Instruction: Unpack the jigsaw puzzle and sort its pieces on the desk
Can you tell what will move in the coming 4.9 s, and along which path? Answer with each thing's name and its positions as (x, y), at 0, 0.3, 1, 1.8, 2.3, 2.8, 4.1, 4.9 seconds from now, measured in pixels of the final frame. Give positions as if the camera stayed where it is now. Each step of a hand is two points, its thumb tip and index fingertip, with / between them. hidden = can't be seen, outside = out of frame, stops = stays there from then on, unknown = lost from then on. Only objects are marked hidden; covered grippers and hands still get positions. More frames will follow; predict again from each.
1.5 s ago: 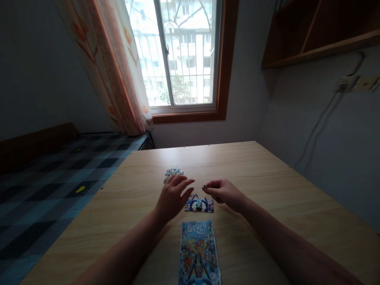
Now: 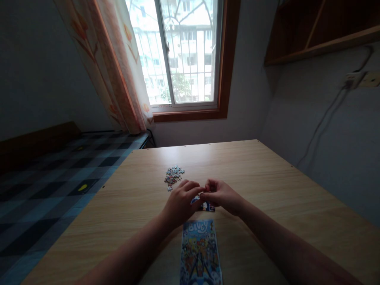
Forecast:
left hand: (205, 198)/(207, 192) (206, 200)/(207, 195) (167, 174)/(167, 179) (209, 201)/(210, 201) (175, 177)/(173, 179) (197, 203)/(197, 193) (194, 196)/(195, 196) (179, 182)/(183, 182)
right hand: (199, 197)/(209, 192) (199, 199)/(208, 192) (207, 185)/(213, 183) (200, 184)/(201, 185) (212, 179)/(210, 181) (203, 208)/(202, 197) (203, 202)/(202, 201) (206, 191)/(205, 193)

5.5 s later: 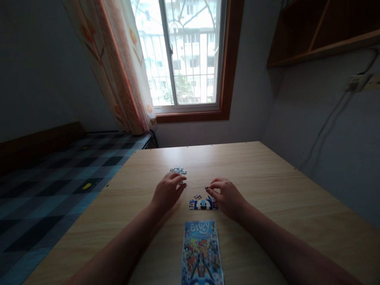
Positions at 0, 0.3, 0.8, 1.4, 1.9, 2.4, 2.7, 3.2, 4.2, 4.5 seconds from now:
left hand: (185, 183)/(186, 181) (205, 199)/(206, 198) (203, 200)/(200, 198) (169, 176)/(170, 173) (184, 193)/(185, 198) (185, 191)/(189, 192) (189, 198)/(196, 201) (199, 204)/(193, 201) (198, 206)/(194, 203) (198, 207)/(196, 203)
right hand: (207, 190)/(208, 195) (204, 197)/(203, 204) (202, 195)/(204, 205) (213, 181)/(210, 186) (216, 179)/(213, 183) (207, 194)/(203, 196) (212, 195)/(209, 199) (209, 206)/(209, 199) (211, 207)/(211, 199) (213, 209)/(213, 199)

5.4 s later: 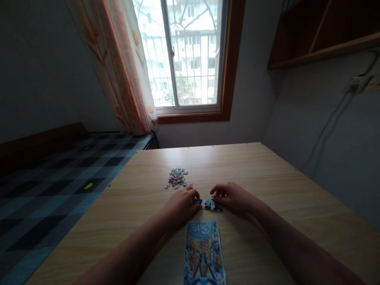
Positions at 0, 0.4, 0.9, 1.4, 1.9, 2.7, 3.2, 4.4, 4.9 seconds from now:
blue and white jigsaw piece: hidden hidden hidden hidden (215, 191) (217, 184) stops
left hand: (199, 206)/(199, 201) (198, 207)/(197, 200) (195, 203)/(196, 203) (194, 196)/(197, 197) (193, 192)/(198, 192) (191, 192)/(195, 194) (190, 191)/(193, 193) (175, 180)/(175, 178) (179, 182)/(180, 182)
right hand: (216, 200)/(211, 196) (217, 199)/(211, 200) (218, 200)/(215, 203) (219, 198)/(215, 201) (217, 193)/(214, 196) (222, 182)/(221, 179) (221, 184)/(218, 184) (217, 183)/(216, 186) (225, 185)/(220, 175)

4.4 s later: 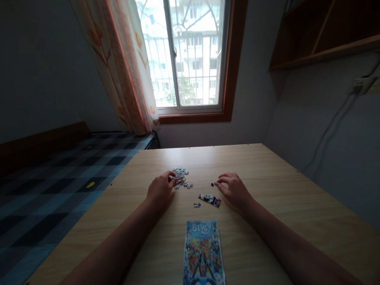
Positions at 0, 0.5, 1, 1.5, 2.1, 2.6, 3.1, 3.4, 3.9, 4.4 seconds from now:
blue and white jigsaw piece: (214, 184) (216, 185) (215, 186) (193, 182) (193, 178) stops
left hand: (176, 180)/(176, 178) (180, 182)/(181, 182) (184, 182)/(184, 173) (165, 170)/(166, 165) (199, 205)/(199, 201) (194, 202)/(194, 203) (197, 198)/(203, 195) (201, 200)/(203, 202) (202, 201)/(205, 204) (210, 206)/(213, 206)
right hand: (217, 183)/(217, 186) (226, 185)/(221, 175) (217, 187)/(215, 177) (195, 183)/(193, 173) (215, 202)/(210, 192) (215, 202)/(212, 200) (216, 202)/(216, 197) (215, 196)/(218, 196) (216, 199)/(213, 199) (216, 182)/(213, 173)

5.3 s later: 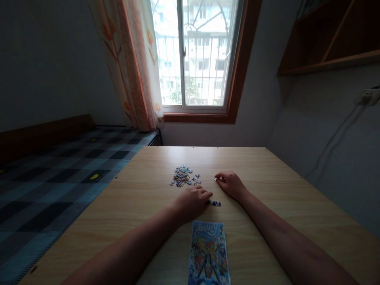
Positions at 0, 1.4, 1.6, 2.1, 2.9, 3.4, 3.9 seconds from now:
assembled jigsaw section: (214, 203) (207, 203) (207, 203) (206, 200) hidden hidden hidden
left hand: (208, 203)/(211, 198) (199, 203)/(199, 206) (201, 200)/(200, 205) (200, 200)/(201, 201) (197, 188)/(198, 192) (176, 170)/(177, 170) (190, 182)/(187, 169)
right hand: (218, 179)/(215, 179) (216, 202)/(212, 204) (216, 202)/(211, 204) (215, 201)/(210, 202) (210, 192)/(208, 191) (214, 182)/(209, 174) (200, 206)/(193, 195)

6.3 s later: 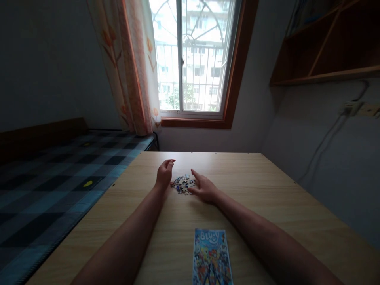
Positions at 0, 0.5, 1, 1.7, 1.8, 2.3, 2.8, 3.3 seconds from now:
pile of loose jigsaw pieces: (185, 184) (176, 181) (185, 187) (188, 182) (189, 183) (184, 185) (182, 186) (188, 183)
left hand: (173, 162)/(176, 162) (158, 162)/(170, 160) (191, 176)/(188, 171) (189, 182)/(190, 181) (189, 179)/(190, 178) (178, 165)/(179, 165) (183, 197)/(178, 179) (187, 188)/(186, 177)
right hand: (188, 190)/(191, 170) (173, 191)/(175, 171) (211, 185)/(210, 171) (228, 194)/(225, 180) (227, 194)/(224, 182) (189, 194)/(191, 172) (184, 177)/(186, 168) (194, 178)/(192, 168)

